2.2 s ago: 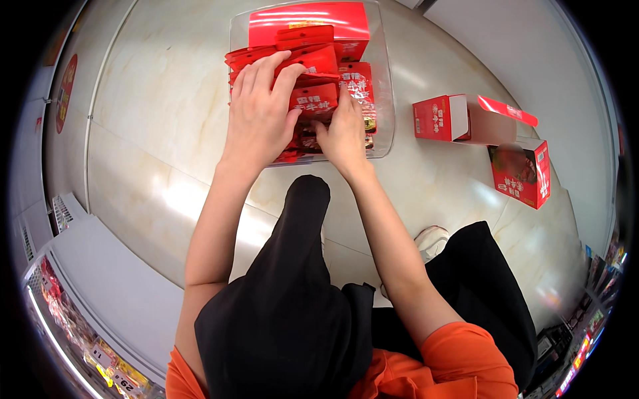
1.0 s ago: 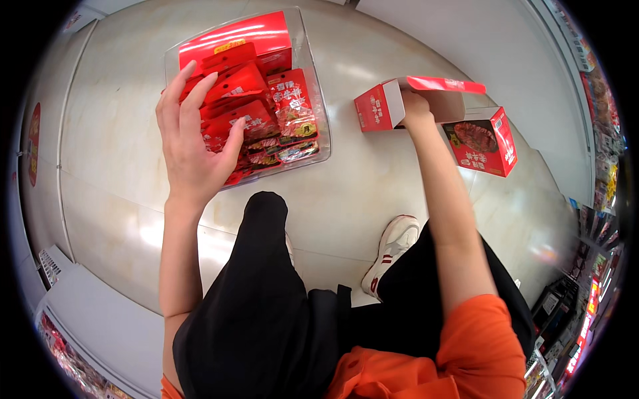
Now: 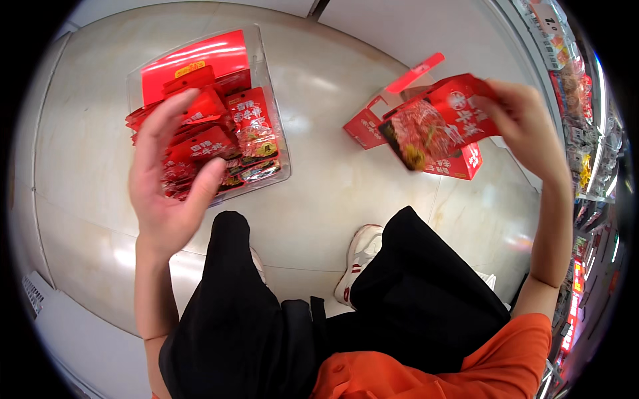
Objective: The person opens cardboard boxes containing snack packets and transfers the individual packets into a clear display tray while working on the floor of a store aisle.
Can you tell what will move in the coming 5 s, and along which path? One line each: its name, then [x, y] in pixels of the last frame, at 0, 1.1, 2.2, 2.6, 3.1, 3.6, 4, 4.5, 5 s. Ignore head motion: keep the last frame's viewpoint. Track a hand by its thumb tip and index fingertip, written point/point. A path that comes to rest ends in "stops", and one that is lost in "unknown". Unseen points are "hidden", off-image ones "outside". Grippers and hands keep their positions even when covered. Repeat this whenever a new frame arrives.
bunch of red snack packets: [439, 122] [197, 136] [116, 144] [129, 146] [153, 148] [140, 141] [143, 143] [151, 147] [148, 152]
red snack packet: hidden [274, 188] [232, 158] [227, 155] hidden hidden hidden hidden hidden
red snack packet: hidden hidden [120, 138] [131, 136] [200, 155] [208, 177] [216, 194] [229, 156] [234, 171]
left hand: [215, 160]/[191, 96] [256, 160]/[243, 134] [112, 129]/[139, 111] [137, 138]/[137, 122] [210, 160]/[202, 133] [191, 150]/[179, 127] [190, 155]/[183, 132] [149, 119]/[160, 106] [110, 128]/[134, 117]
right hand: [484, 101]/[481, 96] [278, 175]/[281, 161] [252, 149]/[248, 144] [231, 151]/[238, 139] [197, 129]/[203, 103] [212, 147]/[211, 140] [215, 153]/[213, 148] [242, 135]/[256, 139] [237, 167]/[243, 160]

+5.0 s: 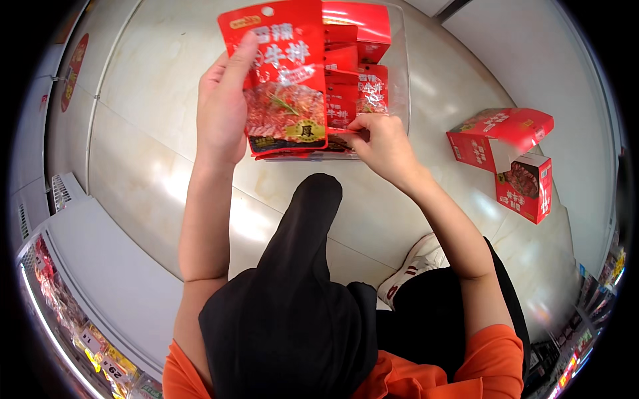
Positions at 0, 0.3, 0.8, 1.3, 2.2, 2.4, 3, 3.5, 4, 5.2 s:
bunch of red snack packets: [280, 80] [306, 94] [348, 110] [349, 134] hidden hidden hidden hidden hidden hidden
bunch of red snack packets: hidden hidden hidden hidden hidden hidden hidden [517, 146] [452, 169] [399, 56]
left hand: [246, 38]/[272, 41] [290, 53]/[307, 64] [347, 81]/[351, 85] [306, 110]/[306, 100] [298, 108]/[296, 109] [310, 115]/[310, 103] [332, 109]/[340, 87] [330, 104]/[341, 78] [452, 206]/[475, 189] [357, 67]/[379, 57]
right hand: [347, 133]/[354, 129] [363, 99]/[369, 83] [354, 97]/[349, 89] [376, 133]/[373, 128] [538, 175]/[540, 177] [513, 160]/[513, 156] [455, 145]/[452, 138] [520, 157]/[522, 148] [481, 174]/[456, 131] [486, 99]/[484, 71]

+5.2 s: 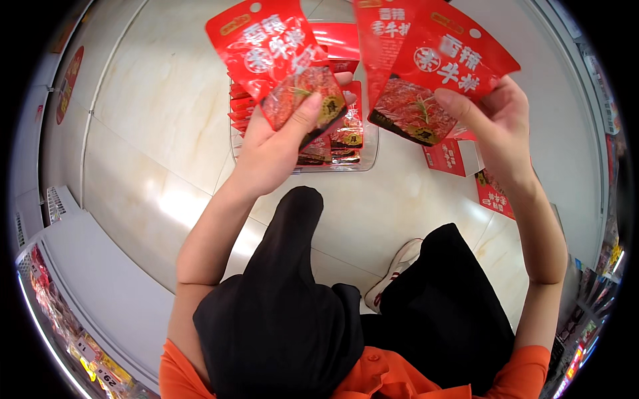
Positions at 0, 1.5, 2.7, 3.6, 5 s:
open red cardboard snack box: [454, 155] [454, 155] [454, 155] [492, 141] [438, 84]
bunch of red snack packets: [354, 72] [324, 152] [315, 144] hidden hidden
left hand: [317, 85]/[340, 74] [302, 150]/[309, 135] [299, 155]/[311, 110] [398, 165]/[447, 74] unknown
right hand: [440, 101]/[440, 75] [328, 158]/[334, 145] [444, 185]/[445, 185] [466, 173]/[461, 159] [457, 165]/[442, 150]

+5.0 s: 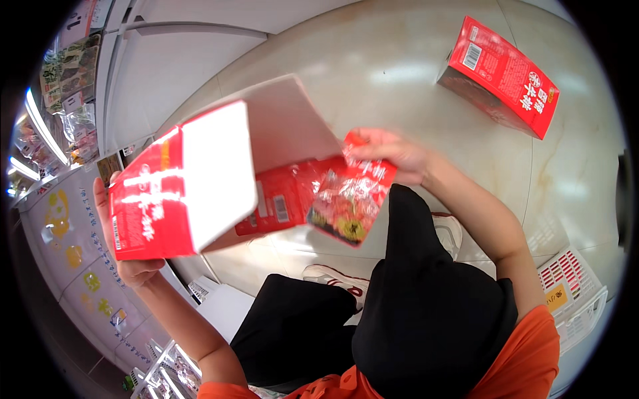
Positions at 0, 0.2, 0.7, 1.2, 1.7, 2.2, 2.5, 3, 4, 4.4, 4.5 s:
open red cardboard snack box: [215, 175] [209, 183] [211, 166] [245, 100] [370, 66] stops
bunch of red snack packets: [280, 199] [276, 201] [293, 203] [414, 181] [416, 229] [417, 232] [384, 222] [360, 217] [310, 173] [286, 164] [237, 167]
red snack packet: [352, 192] [346, 218] [369, 229] [479, 216] [455, 219] [416, 223] [385, 152] [534, 53] [560, 55] [588, 99] [603, 101]
left hand: [151, 257]/[100, 179] [131, 250]/[99, 184] [85, 193]/[94, 180] [190, 177]/[178, 147] [356, 172]/[304, 123] [385, 201]/[377, 161] [374, 184]/[396, 152] [348, 175]/[404, 153] [344, 196]/[362, 156] [315, 171]/[324, 151] [283, 152]/[299, 131]
right hand: [353, 152]/[336, 146] [357, 170]/[339, 155] [380, 212]/[365, 172] [503, 211]/[505, 153] [448, 214]/[450, 161] [404, 215]/[408, 170] [429, 149]/[417, 130] [539, 122]/[525, 122] [555, 58]/[565, 65] [588, 82]/[590, 81] unknown

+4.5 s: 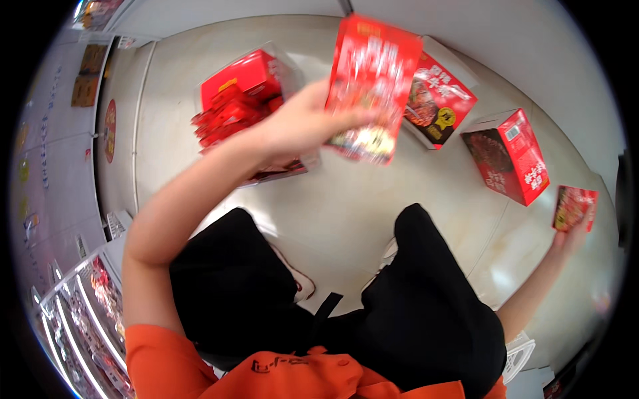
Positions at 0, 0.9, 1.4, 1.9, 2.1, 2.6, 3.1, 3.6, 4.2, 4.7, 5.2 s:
bunch of red snack packets: [369, 90] [229, 159] [260, 172] stops
left hand: [384, 110]/[388, 103] [235, 175]/[241, 155] [242, 142]/[246, 136] [237, 145]/[246, 133] [237, 144]/[250, 136] [246, 145]/[247, 138] [244, 142]/[243, 141] [238, 142]/[240, 133] [228, 140]/[234, 136] [234, 145]/[234, 141] [247, 153]/[243, 149]
right hand: [588, 205]/[585, 195] [240, 160]/[245, 131] [265, 174]/[270, 161] [260, 181]/[280, 132] [269, 169]/[285, 129] [276, 134]/[282, 127] [269, 141]/[272, 134] [280, 126]/[277, 120] [255, 117]/[259, 114] [290, 144]/[287, 126] [283, 144]/[286, 126]

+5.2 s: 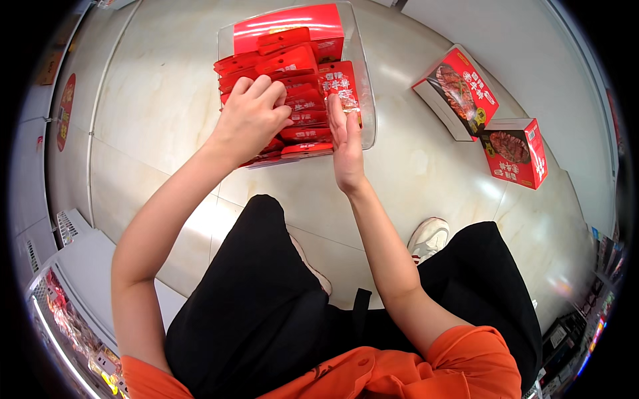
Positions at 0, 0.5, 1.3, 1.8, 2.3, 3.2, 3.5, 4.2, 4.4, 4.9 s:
closed red cardboard snack box: [514, 153] [514, 153] [514, 153] [514, 153] [514, 153] [510, 155] [493, 206] [475, 186] [476, 186] [455, 172]
left hand: [286, 118]/[283, 112] [286, 114]/[284, 111] [269, 110]/[283, 103] [284, 108]/[272, 112] [288, 95]/[280, 101] [260, 96]/[264, 92] [310, 104]/[334, 83] [458, 217]/[476, 174] [464, 220]/[490, 175] [463, 194]/[489, 150]
right hand: [354, 111]/[334, 96] [359, 112]/[336, 98] [330, 102]/[316, 97] [442, 17]/[427, 9] [359, 56]/[354, 50] [518, 173]/[535, 152] [523, 176]/[516, 195] [479, 181]/[505, 148] [475, 190]/[502, 153] [480, 175]/[490, 147]

